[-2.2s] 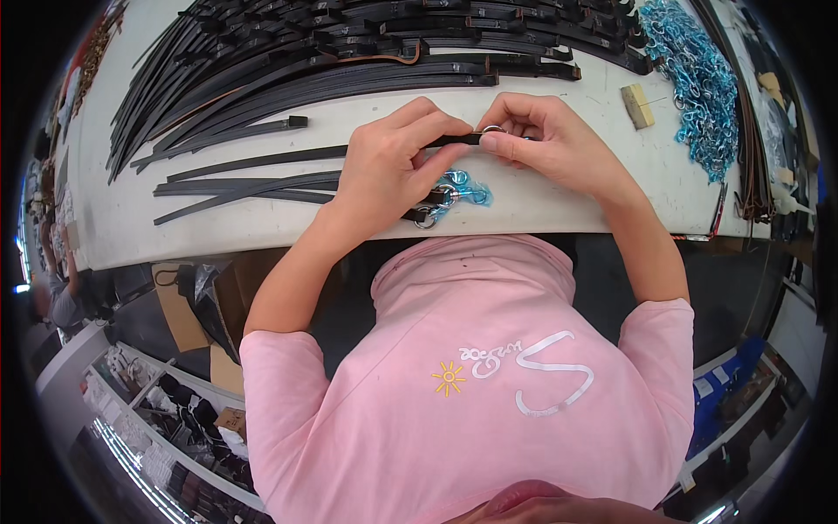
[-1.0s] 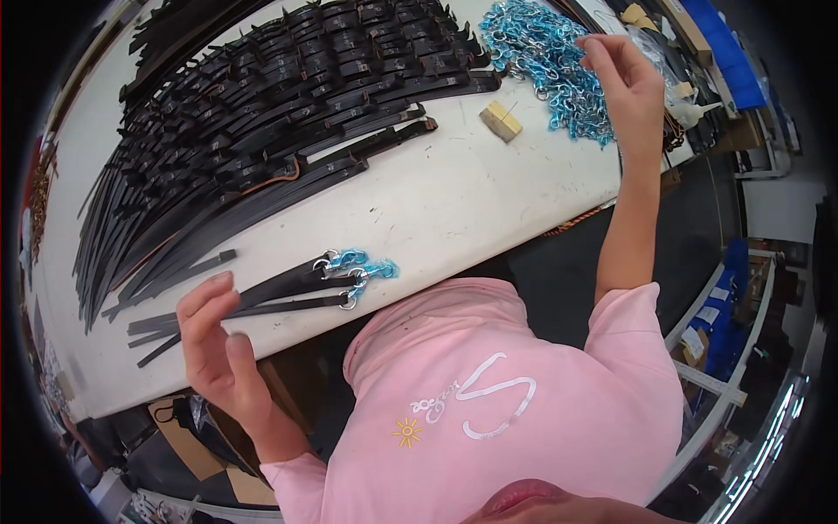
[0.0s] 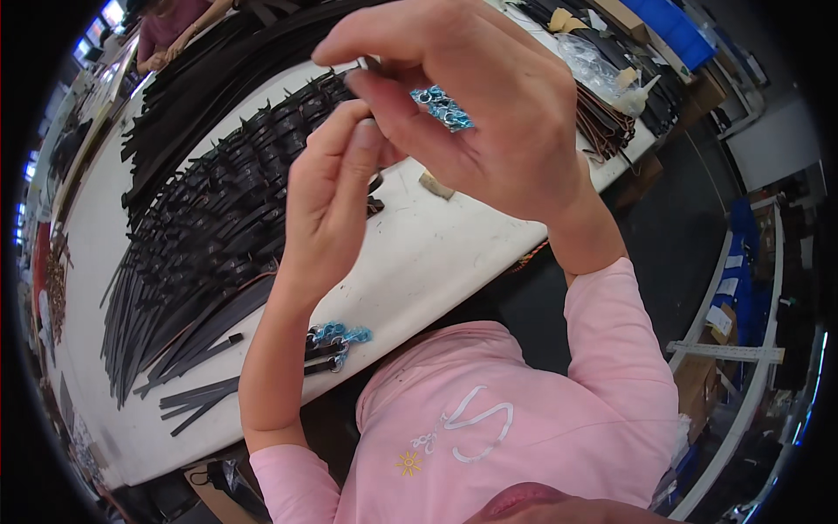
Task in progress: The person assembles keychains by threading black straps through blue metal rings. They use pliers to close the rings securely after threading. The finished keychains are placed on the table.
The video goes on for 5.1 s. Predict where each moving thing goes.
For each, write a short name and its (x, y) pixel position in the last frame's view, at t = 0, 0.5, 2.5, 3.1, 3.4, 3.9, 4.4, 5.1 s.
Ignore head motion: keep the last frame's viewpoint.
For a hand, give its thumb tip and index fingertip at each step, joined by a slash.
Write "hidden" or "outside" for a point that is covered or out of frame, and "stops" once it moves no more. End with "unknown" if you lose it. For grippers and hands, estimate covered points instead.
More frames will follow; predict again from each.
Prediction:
black leather strap: (372, 65) (100, 381) (256, 377) (250, 350) (250, 351) (252, 359) stops
blue metal clasp with ring: hidden hidden (331, 275) (349, 257) (358, 274) (341, 299) (350, 304) hidden
left hand: (344, 130)/(372, 91) (104, 392)/(90, 359) (310, 274)/(319, 281) (324, 301)/(319, 277) (333, 310)/(329, 280) (342, 322)/(329, 296) (352, 324)/(337, 294) (348, 327)/(341, 304)
right hand: (392, 50)/(395, 12) (444, 128)/(444, 118) (333, 264)/(332, 270) (348, 254)/(343, 251) (359, 285)/(346, 273) (344, 294)/(345, 287) (349, 301)/(349, 293) (359, 307)/(362, 309)

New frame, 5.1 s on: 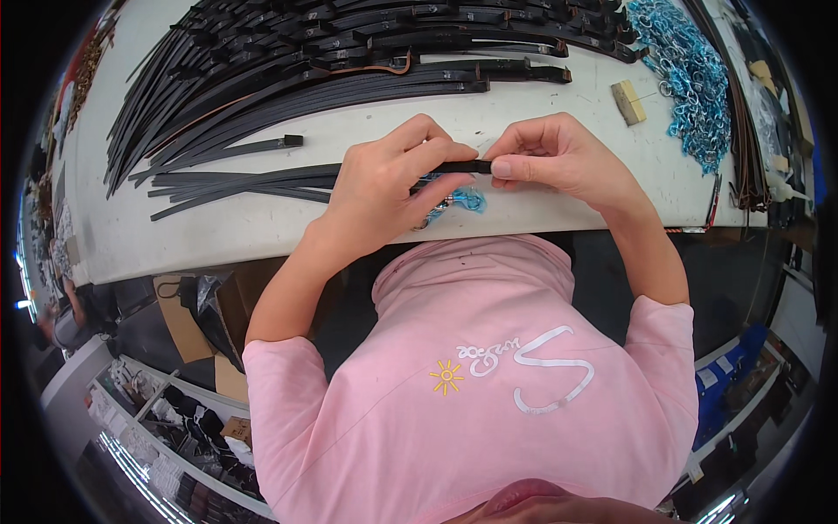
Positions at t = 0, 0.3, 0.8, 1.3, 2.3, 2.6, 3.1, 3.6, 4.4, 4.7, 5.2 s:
black leather strap: (314, 172) (320, 170) (322, 169) (324, 169) (319, 169) (309, 171) (293, 179) (300, 176) (312, 169) (306, 173) (316, 169)
left hand: (458, 183)/(469, 153) (457, 171)/(465, 147) (459, 166)/(463, 143) (457, 163)/(462, 143) (459, 170)/(460, 151) (445, 150)/(453, 140) (459, 146)/(458, 159) (464, 157)/(458, 156) (467, 156)/(459, 161) (461, 161)/(459, 145) (452, 167)/(458, 146)
right hand: (494, 169)/(487, 171) (488, 159)/(485, 164) (485, 154)/(486, 161) (483, 155)/(486, 162) (485, 160)/(480, 160) (483, 157)/(483, 159) (483, 156)/(484, 158) (482, 152)/(483, 157) (484, 152)/(485, 156) (487, 145)/(490, 154) (477, 157)/(477, 156)

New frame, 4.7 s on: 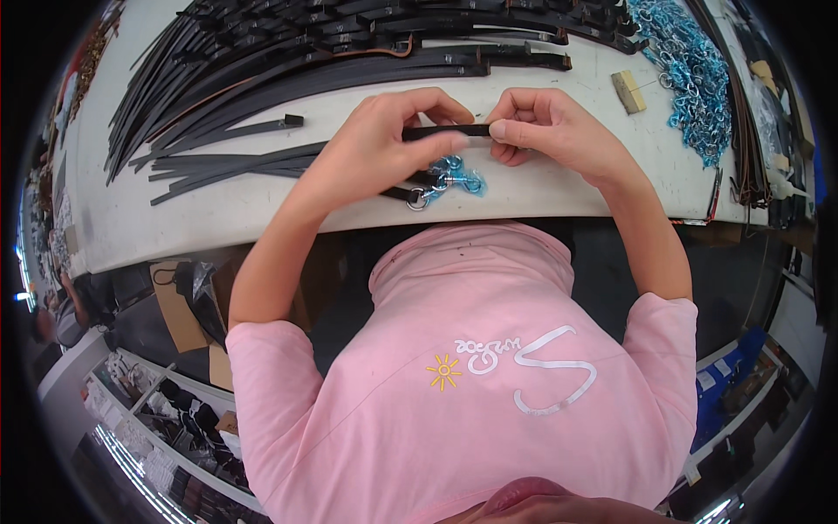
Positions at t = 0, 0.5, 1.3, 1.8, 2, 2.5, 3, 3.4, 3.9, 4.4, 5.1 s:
black leather strap: (306, 151) (317, 147) (310, 149) (315, 147) (320, 143) (324, 145) (321, 143) (320, 146) (323, 143) (320, 143) (324, 129)
left hand: (462, 141)/(460, 126) (452, 149)/(458, 127) (448, 142)/(451, 122) (437, 139)/(443, 117) (448, 139)/(449, 118) (458, 135)/(464, 116) (457, 137)/(461, 113) (461, 125)/(461, 123) (468, 122)/(463, 120) (471, 132)/(460, 135) (466, 127)/(467, 107)
right hand: (488, 127)/(491, 137) (478, 139)/(478, 139) (470, 122)/(474, 135) (492, 119)/(476, 124) (490, 120)/(474, 119) (486, 126)/(477, 124) (485, 126)/(477, 122) (485, 119)/(479, 114) (487, 117)/(480, 115) (486, 123)/(483, 124) (492, 112)/(487, 118)

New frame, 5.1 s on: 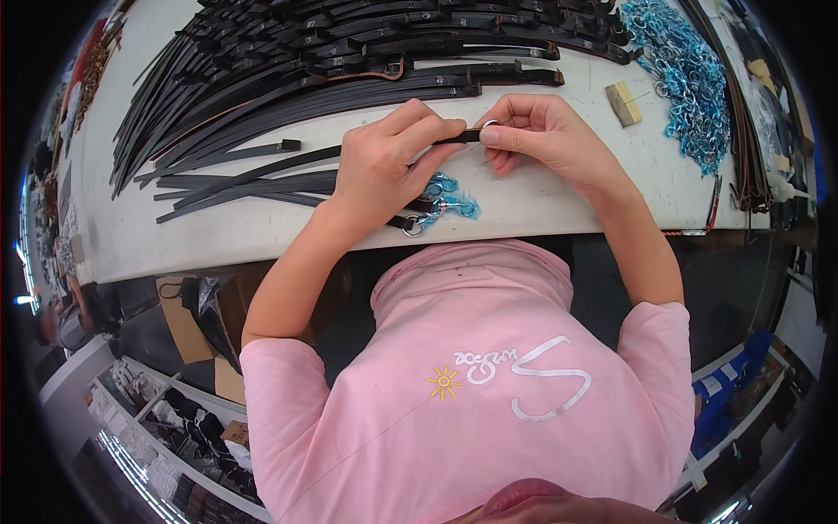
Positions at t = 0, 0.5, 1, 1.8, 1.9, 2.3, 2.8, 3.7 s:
black leather strap: (319, 155) (320, 156) (317, 160) (324, 167) (325, 169) (330, 168) (329, 168) (311, 175)
blue metal clasp with ring: (495, 126) (494, 127) (493, 128) (500, 139) stops
left hand: (458, 148)/(459, 128) (454, 151)/(458, 137) (461, 153)/(458, 135) (457, 159)/(463, 138) (455, 161)/(463, 140) (461, 166)/(464, 144) (461, 163)/(462, 143) (465, 147)/(461, 159)
right hand: (483, 133)/(479, 138) (483, 139)/(481, 145) (483, 137)/(478, 138) (484, 151)/(479, 150) stops

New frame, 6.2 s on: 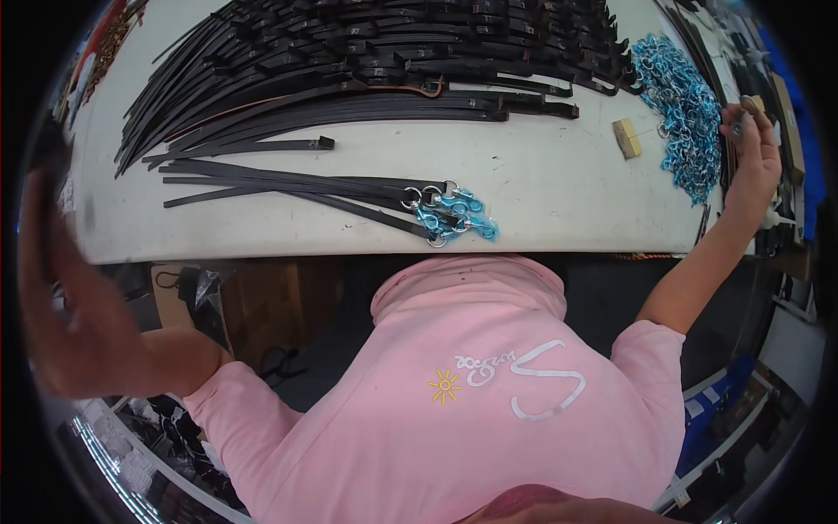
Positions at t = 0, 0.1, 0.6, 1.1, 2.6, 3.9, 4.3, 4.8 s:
black leather strap: hidden (186, 231) (160, 51) (342, 196) (342, 182) (339, 178) (344, 179) (353, 177)
blue metal clasp with ring: (738, 128) (665, 127) (491, 149) (499, 155) (501, 174) (502, 172) (504, 172) (511, 179)
right hand: (739, 115)/(732, 100) (672, 118)/(659, 99) (500, 154)/(480, 133) (505, 158)/(492, 143) (507, 180)/(511, 161) (524, 186)/(514, 179) (514, 181)/(524, 168) (519, 177)/(516, 154)

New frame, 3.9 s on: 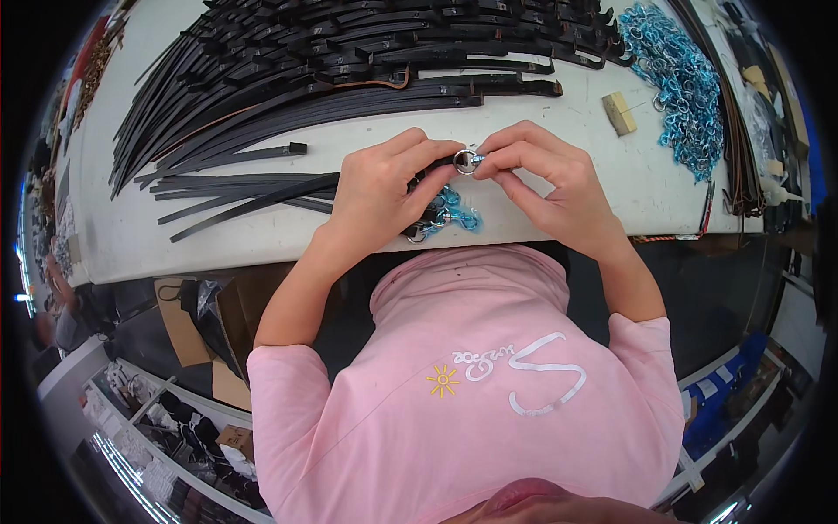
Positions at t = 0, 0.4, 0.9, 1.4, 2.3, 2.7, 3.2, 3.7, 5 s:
blue metal clasp with ring: (403, 211) (403, 211) (403, 211) (403, 211) (403, 211) (403, 211) (406, 189) (420, 184) (427, 182)
black leather strap: (312, 185) (316, 185) (323, 183) (270, 165) (285, 172) (280, 173) stops
blue metal clasp with ring: (477, 160) (479, 160) (488, 166) (454, 105) (421, 132) (420, 129) stops
left hand: (449, 174)/(456, 150) (452, 183)/(464, 148) (461, 185)/(476, 151) (440, 132)/(440, 81) (403, 149)/(408, 122) (404, 150)/(405, 118) (403, 144)/(403, 117) (404, 149)/(406, 120) (396, 141)/(401, 115)
right hand: (503, 173)/(489, 167) (491, 168)/(500, 154) (495, 164)/(491, 139) (461, 120)/(446, 109) (462, 201)/(467, 185) (456, 195)/(463, 174) (434, 205)/(437, 193) (451, 188)/(452, 179) (458, 236)/(443, 224)

